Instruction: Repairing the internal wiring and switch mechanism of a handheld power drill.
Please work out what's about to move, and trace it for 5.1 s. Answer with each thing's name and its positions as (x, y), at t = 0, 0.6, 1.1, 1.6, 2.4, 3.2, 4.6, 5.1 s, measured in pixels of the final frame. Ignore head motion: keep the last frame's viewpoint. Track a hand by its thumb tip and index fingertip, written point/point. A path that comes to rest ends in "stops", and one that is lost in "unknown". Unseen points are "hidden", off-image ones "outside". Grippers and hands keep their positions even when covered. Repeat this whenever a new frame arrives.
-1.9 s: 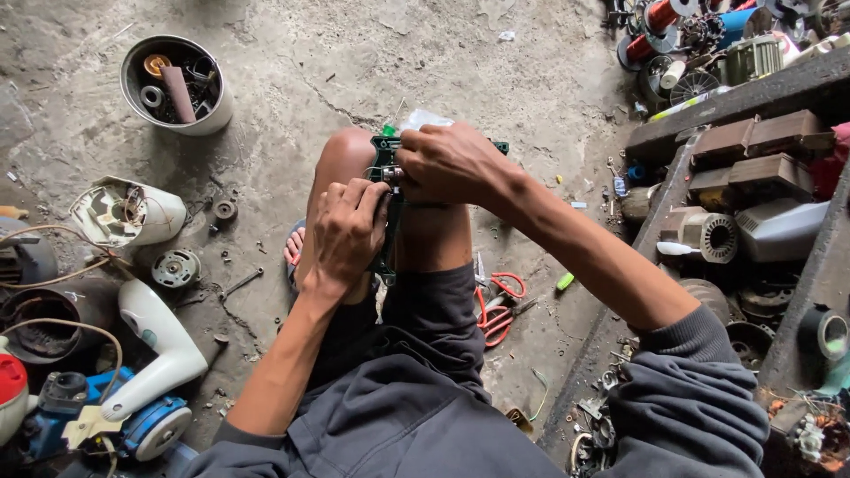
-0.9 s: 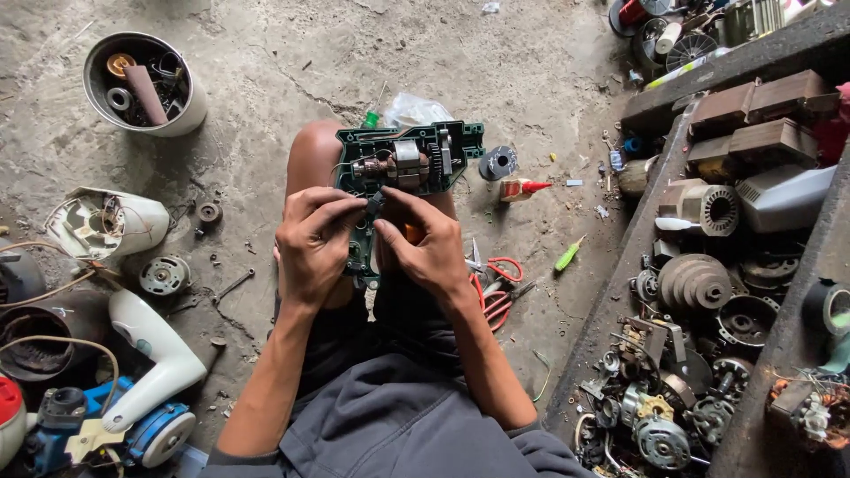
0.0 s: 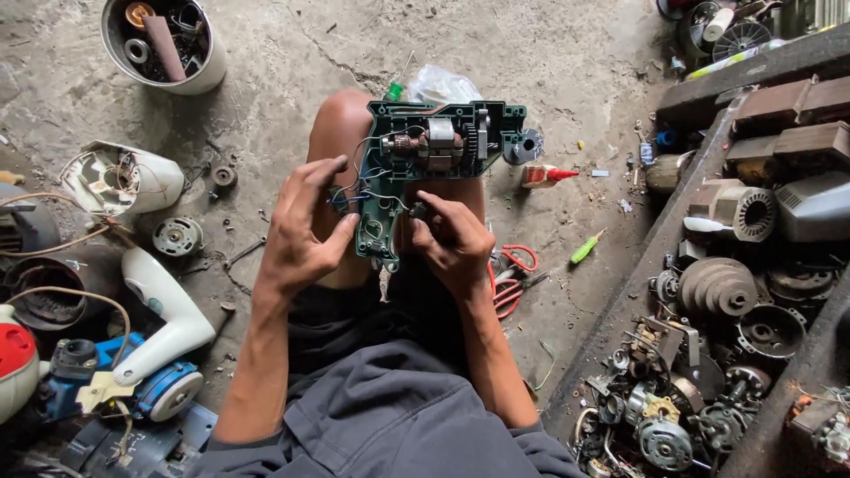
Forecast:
orange-handled screwdriver: hidden hidden hidden (458, 230) (429, 232) (396, 229) (443, 277) (414, 306)
black trigger switch with wires: (340, 200) (349, 202) (351, 207) (346, 216) (347, 214) stops
left hand: (358, 215)/(344, 159) (377, 195)/(362, 174) (384, 199)/(371, 186) (367, 232)/(348, 195) (342, 219)/(353, 190) (335, 211)/(338, 179) (341, 209)/(348, 184) (335, 194)/(348, 195)
right hand: (415, 218)/(419, 197) (393, 229)/(403, 208) (394, 227)/(402, 204) (436, 224)/(447, 195) (403, 211)/(408, 183) (410, 191)/(403, 172) (410, 283)/(414, 249) (388, 317)/(377, 296)

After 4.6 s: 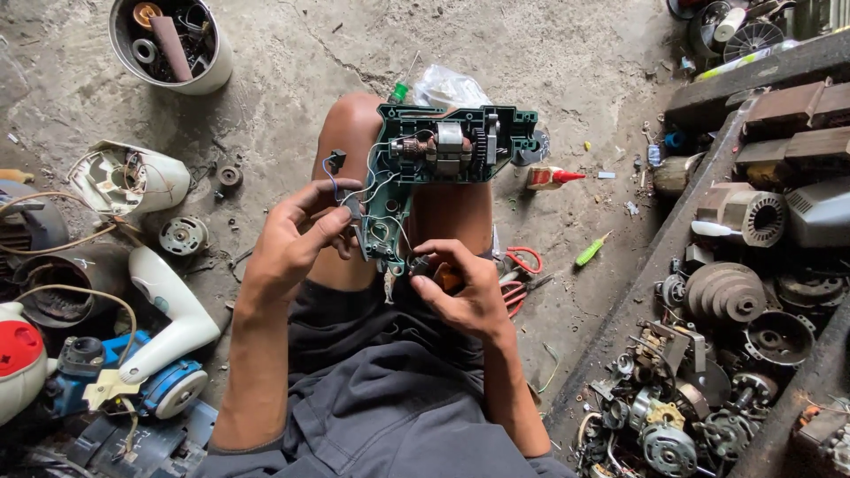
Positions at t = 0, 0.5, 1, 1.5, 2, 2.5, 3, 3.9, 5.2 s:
open green power drill: (445, 149) (440, 150) (440, 150) (442, 147) (427, 152) (432, 161) (426, 173) (419, 174) (428, 189)
orange-handled screwdriver: (448, 278) (419, 307) hidden hidden hidden (462, 113) (418, 121) hidden hidden
black trigger switch with wires: (351, 207) (349, 208) (351, 207) (365, 207) (347, 189) (340, 194) (337, 189) (350, 185) hidden
left hand: (346, 209)/(353, 184) (341, 194)/(353, 195) (335, 194)/(343, 192) (353, 201)/(361, 188) (340, 170)/(359, 168) (332, 180)/(349, 174) (330, 164)/(353, 158) (374, 180)/(374, 160) (390, 182)/(393, 151)
right hand: (414, 283)/(419, 249) (392, 317)/(382, 296) (418, 253)/(415, 220) (404, 197)/(394, 190) (407, 158)/(419, 143) (418, 125)/(417, 121) (403, 140)/(384, 129) (423, 136)/(417, 135) (415, 152)/(428, 146)

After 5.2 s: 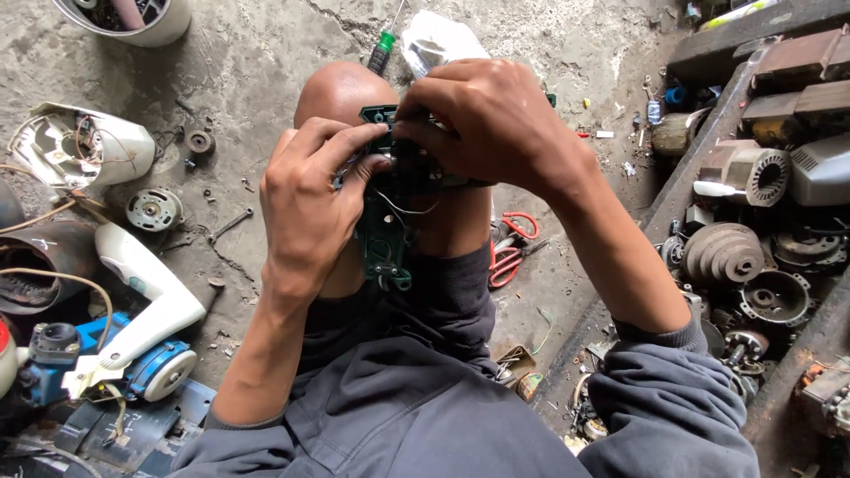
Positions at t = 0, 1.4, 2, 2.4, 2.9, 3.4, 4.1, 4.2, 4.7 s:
open green power drill: (422, 170) (417, 180) (434, 171) (447, 144) (451, 134) stops
orange-handled screwdriver: hidden hidden hidden (556, 115) (547, 117) (464, 241) (439, 235) (440, 223) (451, 211)
black trigger switch with wires: hidden hidden (342, 178) (338, 172) (334, 166) (329, 159) (369, 196) (371, 196) (375, 181)
left hand: (378, 162)/(381, 127) (385, 163)/(379, 137) (372, 167)/(355, 139) (402, 118)/(355, 86) (399, 114)/(391, 97) (318, 159)/(315, 135) (410, 212)/(369, 176) (410, 212)/(366, 181) (356, 199)/(360, 164)
right hand: (406, 126)/(421, 119) (404, 123)/(419, 121) (423, 132)/(427, 107) (511, 117)/(522, 96) (508, 101)/(520, 87) (428, 245)/(428, 217) (390, 247)/(402, 207) (401, 217)/(401, 198) (407, 186)/(404, 177)

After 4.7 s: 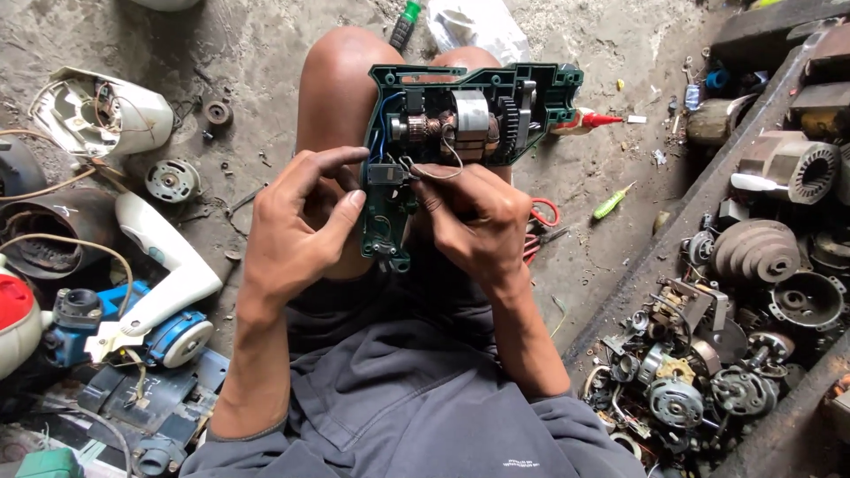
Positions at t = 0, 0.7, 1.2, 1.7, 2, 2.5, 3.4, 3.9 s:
orange-handled screwdriver: (466, 209) (482, 192) (480, 207) (478, 211) (485, 206) (484, 206) (482, 210) (485, 234)
black trigger switch with wires: (384, 174) (389, 183) (386, 178) (393, 172) (400, 169) (396, 165) (393, 184) (388, 195)
left hand: (363, 192)/(368, 154) (383, 180)/(383, 172) (384, 180)/(381, 161) (390, 183)/(384, 148) (388, 167)/(400, 149) (390, 147)/(398, 148) (393, 198)/(380, 177) (397, 221)/(377, 172)
right hand: (420, 180)/(416, 171) (454, 180)/(457, 175) (435, 196)/(451, 175) (442, 196)/(443, 193) (450, 192)/(448, 198) (442, 187)/(441, 190) (448, 189)/(444, 201) (441, 209)/(438, 201)

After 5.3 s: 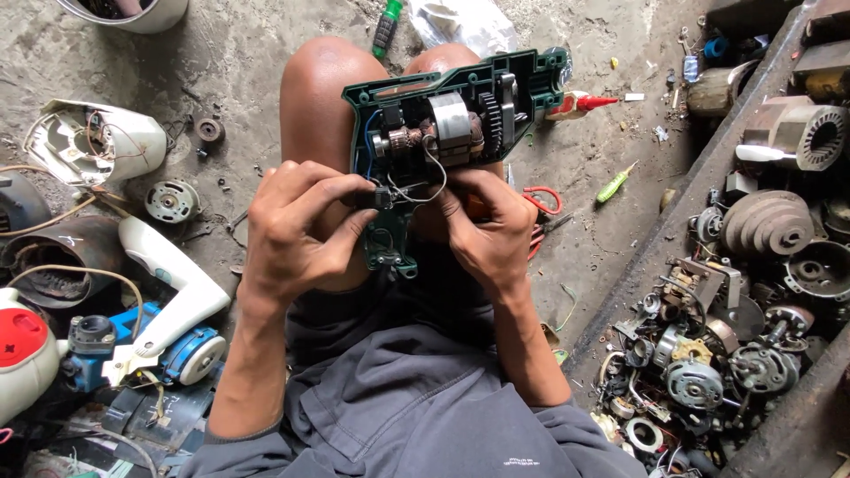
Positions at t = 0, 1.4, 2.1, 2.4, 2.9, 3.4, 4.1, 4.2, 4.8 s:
orange-handled screwdriver: (475, 208) (469, 209) hidden hidden hidden hidden hidden hidden (451, 261)
left hand: (374, 204)/(372, 186) (354, 214)/(346, 182) (353, 261)/(335, 192) (339, 242)/(328, 183) (348, 222)/(333, 179) (355, 201)/(340, 184) stops
right hand: (435, 185)/(439, 187) (433, 202)/(444, 205) (436, 216)/(441, 201) (439, 204)/(430, 194) (430, 199)/(416, 198) (425, 205)/(424, 193) (441, 203)/(435, 192) (441, 198)/(438, 188) (422, 256)/(419, 251)

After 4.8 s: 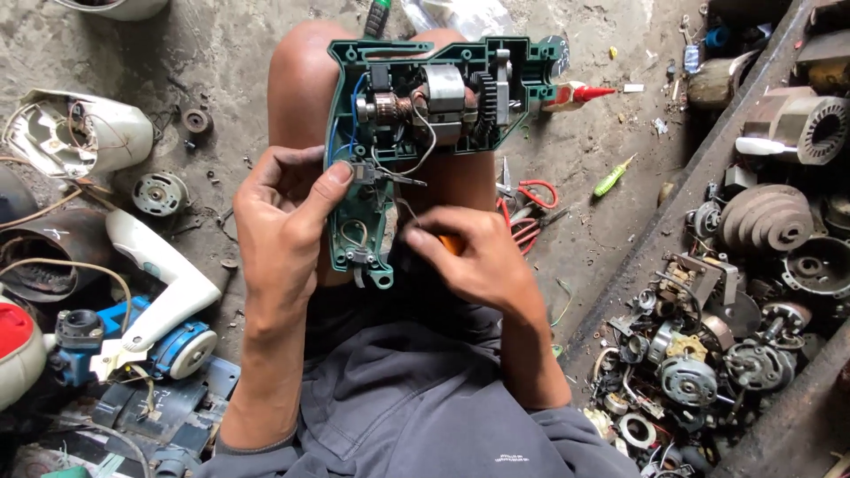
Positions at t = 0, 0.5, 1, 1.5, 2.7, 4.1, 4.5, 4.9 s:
open green power drill: (438, 102) (437, 100) (441, 101) (443, 102) (438, 102) (435, 101) (419, 104) (422, 105)
orange-handled screwdriver: (449, 243) (481, 244) hidden hidden (467, 210) (478, 219) hidden hidden
black trigger switch with wires: (361, 173) (360, 172) (370, 177) (346, 174) (346, 166) (339, 151) (334, 162) (332, 171)
left hand: (344, 173)/(332, 160) (339, 161)/(346, 145) (374, 212)/(352, 165) (350, 210)/(333, 159) (343, 194)/(331, 145) (334, 166)/(319, 137) (327, 159)/(329, 142) (325, 157)/(327, 157)
right hand: (418, 237)/(415, 234) (442, 241)/(431, 241) (442, 275)/(422, 263) (410, 264)/(409, 241) (419, 206)/(413, 187) (439, 205)/(423, 196) (421, 230)/(411, 219) (426, 224)/(422, 214)

